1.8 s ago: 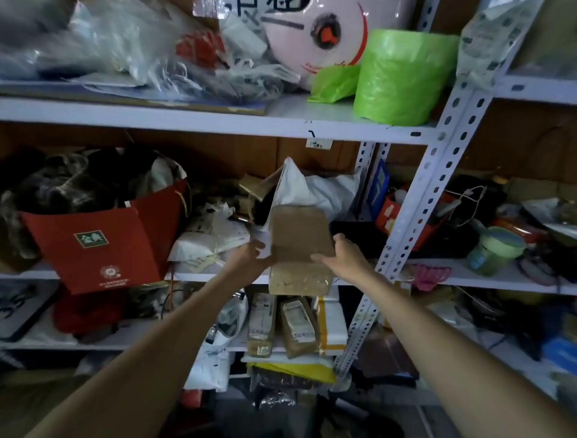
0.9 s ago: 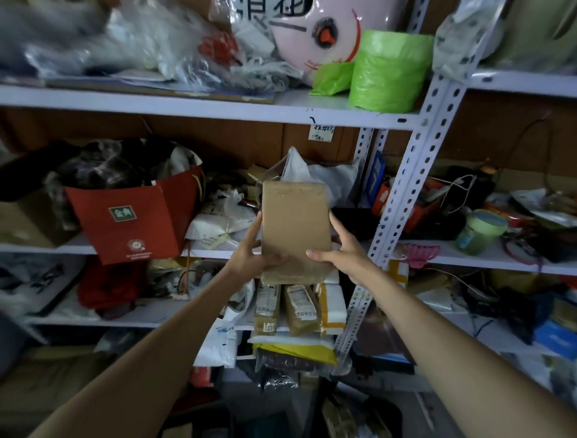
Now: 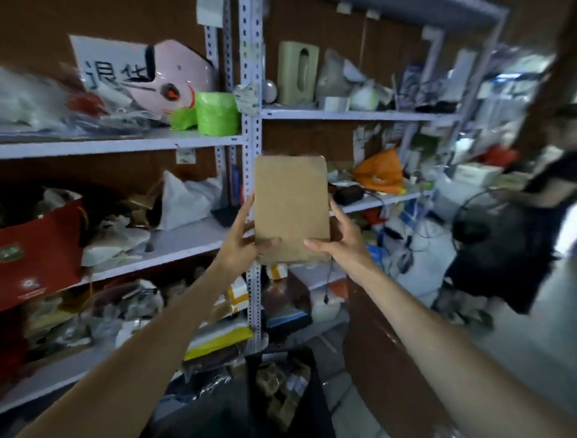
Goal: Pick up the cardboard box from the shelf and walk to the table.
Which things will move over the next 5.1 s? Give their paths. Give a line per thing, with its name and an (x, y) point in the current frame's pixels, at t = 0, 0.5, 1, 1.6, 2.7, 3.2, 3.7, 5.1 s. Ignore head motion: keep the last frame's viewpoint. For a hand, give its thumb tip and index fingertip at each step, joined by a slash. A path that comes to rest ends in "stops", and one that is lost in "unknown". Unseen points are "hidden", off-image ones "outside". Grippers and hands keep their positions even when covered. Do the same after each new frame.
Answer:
taped brown cardboard box: (292, 210) outside hidden hidden hidden hidden hidden hidden
left hand: (278, 242)/(254, 195) outside unknown
right hand: (301, 241)/(325, 196) outside unknown

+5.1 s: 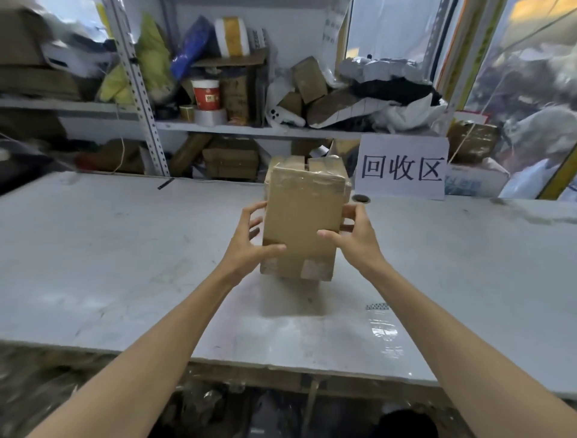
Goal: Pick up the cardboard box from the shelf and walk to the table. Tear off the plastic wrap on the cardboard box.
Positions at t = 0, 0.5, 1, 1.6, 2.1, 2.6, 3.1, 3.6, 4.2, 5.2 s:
taped brown cardboard box: (302, 223) (289, 224) (271, 222) (253, 217) (254, 224) (268, 232) (268, 232) (256, 229) (265, 227) (257, 229)
left hand: (288, 245)/(269, 203) (274, 202)/(255, 178) (279, 225)/(245, 167) (278, 222)/(233, 163) (284, 222)/(244, 164) (276, 226)/(248, 170) (272, 225)/(243, 167) (268, 202)/(246, 161) (261, 186)/(249, 181) (266, 219)/(229, 171)
right hand: (317, 230)/(337, 208) (300, 209)/(325, 182) (304, 214)/(303, 179) (290, 206)/(290, 202) (274, 191)/(277, 184) (302, 208)/(307, 192) (296, 203)/(299, 196) (286, 202)/(291, 198) (280, 198)/(295, 159) (284, 195)/(288, 168)

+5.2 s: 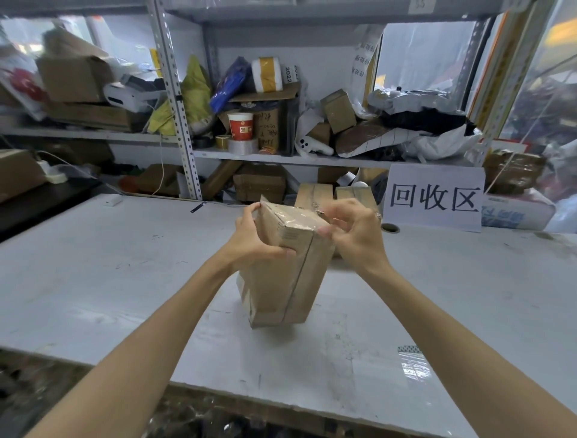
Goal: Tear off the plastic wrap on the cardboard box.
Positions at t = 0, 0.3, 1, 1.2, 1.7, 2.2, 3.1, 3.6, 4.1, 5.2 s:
taped brown cardboard box: (287, 262) (277, 261) (269, 260) (269, 258) (270, 253) (259, 258) (280, 261) (281, 261) (276, 261) (264, 250)
left hand: (296, 253)/(262, 203) (296, 258)/(261, 197) (305, 255)/(256, 198) (312, 257)/(263, 196) (317, 247)/(279, 190) (303, 246)/(263, 196) (300, 254)/(266, 193) (291, 252)/(265, 205) (285, 254)/(260, 206) (289, 260)/(263, 215)
right hand: (315, 230)/(319, 203) (296, 239)/(298, 233) (289, 231)/(297, 227) (297, 233)/(300, 230) (299, 227)/(318, 214) (302, 238)/(301, 236) (309, 231)/(319, 231) (318, 242)/(347, 203) (320, 239)/(322, 233) (289, 236)/(295, 233)

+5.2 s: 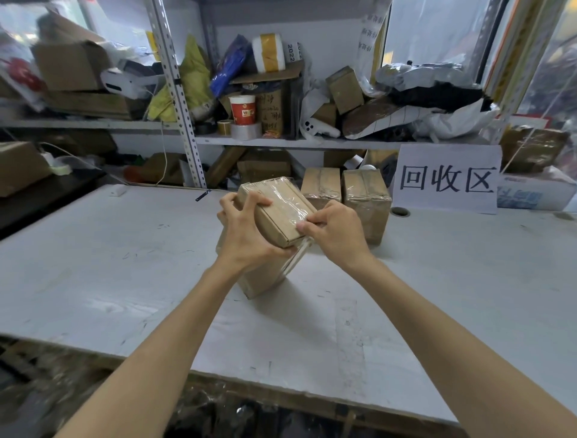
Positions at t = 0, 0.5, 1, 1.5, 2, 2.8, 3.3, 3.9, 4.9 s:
taped brown cardboard box: (270, 237) (267, 239) (271, 235) (271, 234) (271, 235) (272, 235) (272, 234) (273, 234) (279, 254)
left hand: (297, 246)/(268, 200) (280, 234)/(255, 202) (295, 234)/(270, 197) (299, 230)/(270, 195) (300, 232)/(272, 198) (295, 234)/(270, 194) (295, 234)/(280, 205) (304, 246)/(281, 203) (293, 229)/(265, 196)
right hand: (296, 221)/(302, 218) (296, 227)/(299, 217) (303, 233)/(309, 228) (302, 219)/(304, 221) (310, 218)/(315, 220) (308, 213)/(312, 219) (310, 211)/(312, 219) (310, 214)/(310, 217) (316, 204)/(319, 202)

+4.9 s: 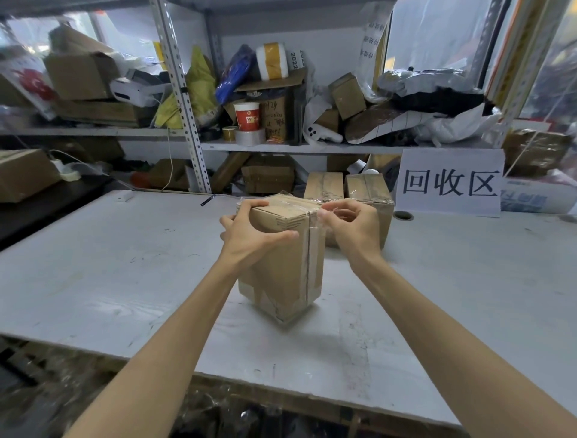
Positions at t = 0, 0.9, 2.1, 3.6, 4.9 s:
taped brown cardboard box: (283, 257) (290, 260) (263, 243) (274, 234) (291, 250)
left hand: (297, 232)/(269, 200) (303, 234)/(279, 203) (283, 240)/(220, 207) (277, 209)/(250, 196) (300, 207)/(274, 192)
right hand: (320, 208)/(322, 206) (340, 224)/(337, 217) (283, 282)/(295, 227) (294, 243)/(298, 217) (316, 234)/(314, 233)

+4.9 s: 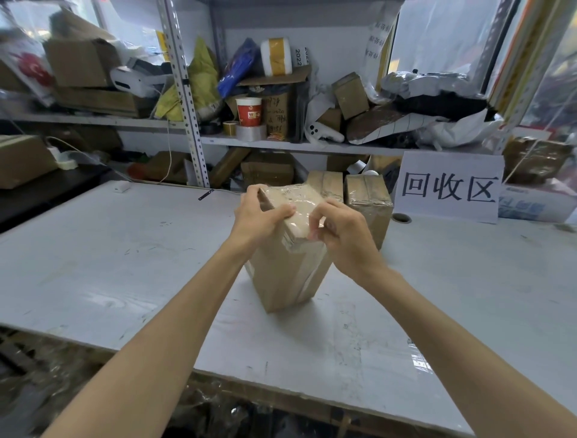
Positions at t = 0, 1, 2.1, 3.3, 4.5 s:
taped brown cardboard box: (288, 248) (246, 242) (272, 248) stops
left hand: (299, 205)/(274, 188) (288, 246)/(249, 171) (287, 243)/(259, 192) (293, 246)/(264, 198) (291, 243)/(271, 198)
right hand: (315, 233)/(313, 232) (277, 229)/(285, 217) (320, 220)/(326, 203) (328, 223)/(330, 197) (290, 242)/(303, 232)

